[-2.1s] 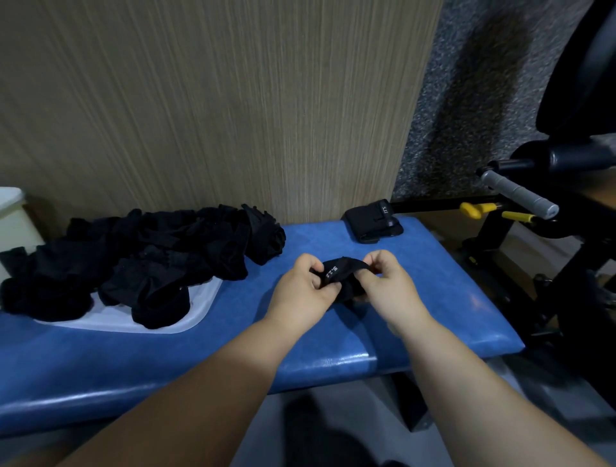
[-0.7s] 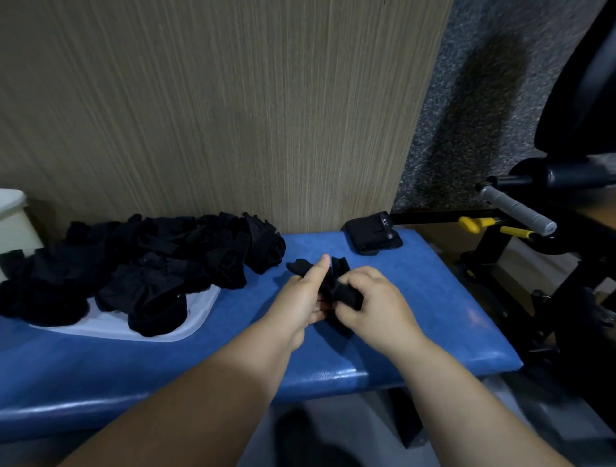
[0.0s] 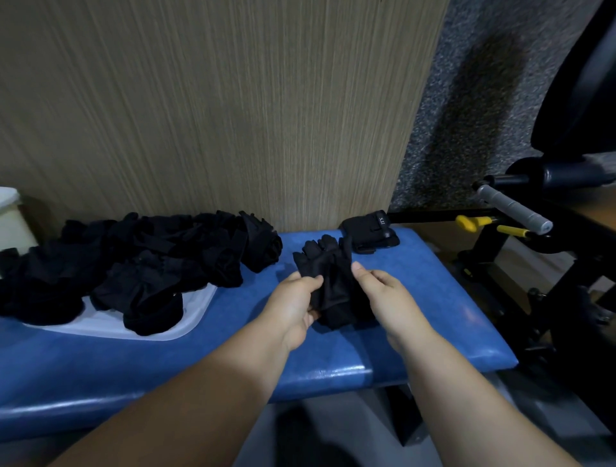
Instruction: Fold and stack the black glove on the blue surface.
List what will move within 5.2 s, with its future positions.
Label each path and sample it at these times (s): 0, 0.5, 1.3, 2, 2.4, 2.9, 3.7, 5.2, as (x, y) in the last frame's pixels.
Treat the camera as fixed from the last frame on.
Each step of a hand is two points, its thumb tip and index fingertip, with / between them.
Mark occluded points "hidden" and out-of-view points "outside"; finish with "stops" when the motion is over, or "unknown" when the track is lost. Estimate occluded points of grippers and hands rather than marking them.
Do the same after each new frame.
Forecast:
black fingerless glove: (334, 281) (340, 287) (364, 291) (369, 308) (368, 304) (352, 296) (396, 301) (396, 301)
black fingerless glove: (142, 297) (142, 297) (142, 297) (142, 297) (142, 297) (142, 297) (145, 293) (310, 284)
left hand: (321, 279)/(328, 271) (330, 271)/(337, 271) (342, 270)/(328, 249) (368, 297)/(359, 275) (362, 301)/(352, 274) (302, 292)/(293, 268) (129, 300)/(118, 302) (299, 300)/(296, 282)
right hand: (352, 263)/(347, 283) (351, 271)/(356, 286) (390, 276)/(390, 259) (378, 290)/(372, 271) (372, 298)/(376, 275) (340, 272)/(341, 258) (161, 299)/(178, 287) (321, 279)/(343, 286)

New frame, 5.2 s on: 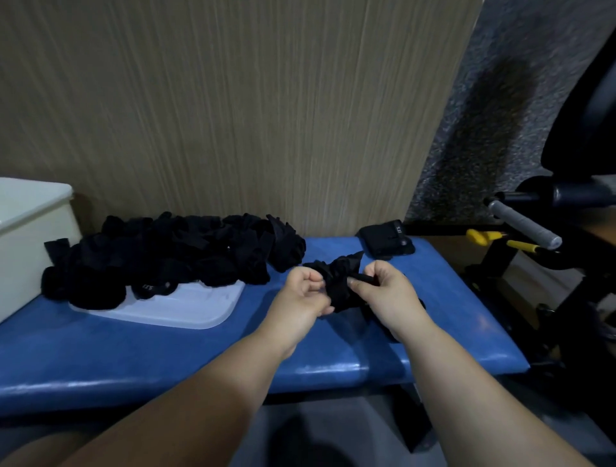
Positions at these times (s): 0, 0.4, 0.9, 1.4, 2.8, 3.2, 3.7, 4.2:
black fingerless glove: (339, 281) (345, 287) (332, 280) (331, 282) (337, 292) (340, 287) (343, 292) (340, 295)
left hand: (327, 296)/(325, 280) (335, 295)/(328, 291) (313, 281)/(305, 287) (301, 285)/(301, 286) (313, 265)/(313, 266) (309, 272)/(313, 271) (315, 279)/(305, 270) (328, 290)/(330, 276)
right hand: (347, 278)/(368, 285) (345, 279)/(368, 289) (333, 302)/(347, 288) (351, 285)/(360, 283) (345, 280)/(335, 281) (350, 279)/(348, 269) (356, 276)/(345, 268) (338, 296)/(338, 276)

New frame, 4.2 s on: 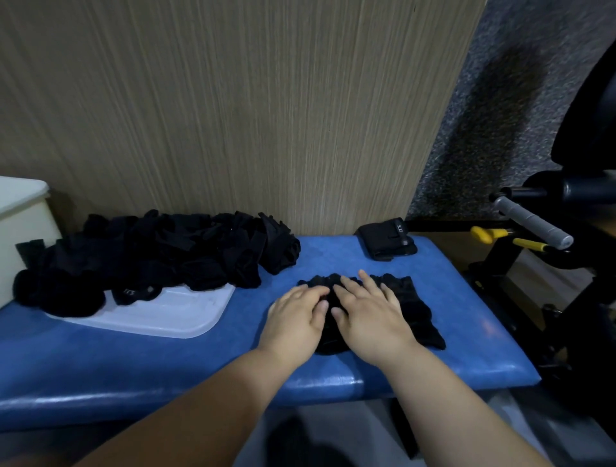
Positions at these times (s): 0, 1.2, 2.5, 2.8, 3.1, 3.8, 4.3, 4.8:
black fingerless glove: (414, 311) (402, 318) (350, 299) (344, 299) (335, 299) (339, 314) stops
black fingerless glove: (329, 314) (344, 331) (344, 331) (344, 331) (344, 331) (339, 336) (330, 337) (338, 338)
left hand: (322, 296)/(325, 279) (335, 319)/(341, 298) (340, 292)/(329, 293) (327, 279)/(310, 284) (319, 293)/(300, 283) (325, 298)/(332, 276) (327, 313)/(332, 292) (312, 320)/(325, 297)
right hand: (333, 302)/(334, 279) (395, 296)/(402, 298) (363, 288)/(367, 297) (354, 280)/(364, 278) (353, 296)/(348, 282) (350, 302)/(353, 278) (340, 312)/(336, 293) (358, 307)/(353, 285)

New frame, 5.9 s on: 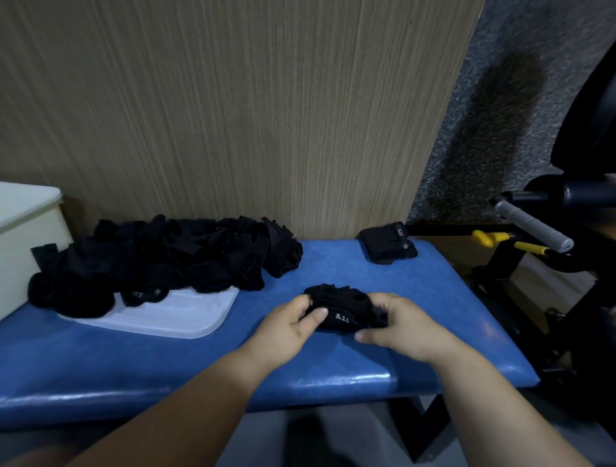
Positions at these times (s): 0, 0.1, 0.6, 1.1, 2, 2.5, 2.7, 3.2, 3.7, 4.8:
black fingerless glove: (343, 308) (341, 305) (341, 304) (344, 309) (338, 314) (334, 312) (337, 305) (346, 271) (344, 247) (344, 246)
black fingerless glove: (343, 314) (341, 313) (341, 314) (344, 316) (339, 319) (332, 315) (336, 309) (344, 273) (343, 249) (344, 246)
left hand: (323, 310)/(329, 304) (319, 302)/(322, 304) (318, 301)/(307, 277) (332, 308)/(334, 278) (335, 317)/(331, 286) (321, 302)/(300, 297) (331, 300)/(310, 285) (338, 269)/(318, 255) (335, 246)/(318, 234) (343, 243)/(341, 233)
right hand: (355, 340)/(348, 312) (353, 325)/(350, 307) (352, 303)/(357, 296) (353, 301)/(361, 265) (346, 303)/(341, 286) (342, 313)/(362, 304) (342, 311)/(356, 310) (358, 276)/(370, 260) (354, 258)/(362, 242) (354, 251)/(358, 232)

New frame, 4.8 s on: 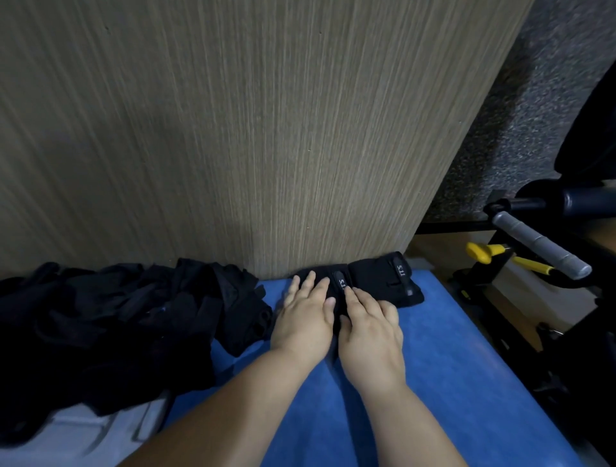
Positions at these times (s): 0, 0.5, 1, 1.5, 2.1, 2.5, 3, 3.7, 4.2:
black fingerless glove: (243, 313) (243, 313) (253, 312) (259, 340) (313, 365) (340, 406) (357, 413) (361, 425) (348, 405)
left hand: (329, 293)/(325, 272) (315, 310)/(315, 286) (226, 332)/(227, 293) (231, 359)/(237, 339) (295, 407)/(295, 371) (322, 425)/(327, 438) (323, 430)/(325, 423) (325, 465)/(335, 453) (329, 431)/(310, 446)
right hand: (346, 308)/(350, 276) (349, 304)/(348, 286) (262, 333)/(268, 295) (271, 332)/(266, 336) (338, 373)/(334, 361) (359, 404)/(353, 397) (406, 442)/(378, 433) outside/(388, 451) (368, 431)/(386, 439)

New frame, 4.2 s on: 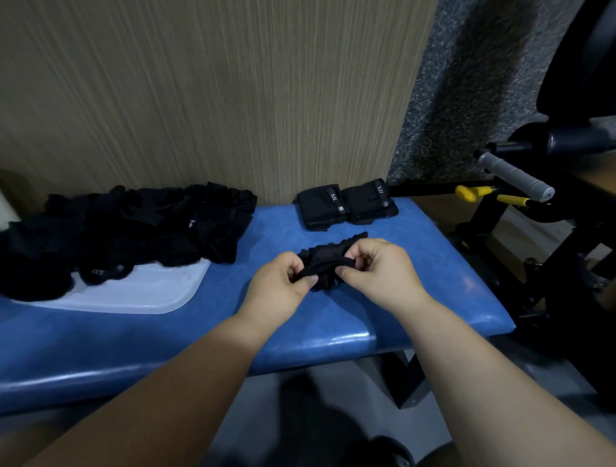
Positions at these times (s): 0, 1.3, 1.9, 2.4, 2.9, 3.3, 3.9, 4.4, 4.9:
black fingerless glove: (327, 263) (324, 260) (318, 260) (335, 274) (356, 276) (359, 276) (374, 277) (363, 276) (352, 283)
left hand: (313, 275)/(299, 279) (306, 238)/(323, 249) (287, 230)/(304, 237) (316, 257)/(309, 247) (335, 257)/(313, 235) (335, 250)/(329, 243) (361, 274)/(362, 252) (359, 275)/(354, 251) (310, 255)/(306, 234)
right hand: (338, 270)/(348, 270) (359, 260)/(347, 247) (356, 271)/(355, 265) (346, 255)/(350, 265) (369, 256)/(372, 254) (374, 251)/(380, 249) (391, 248)/(399, 225) (369, 267)/(371, 245) (335, 239)/(335, 225)

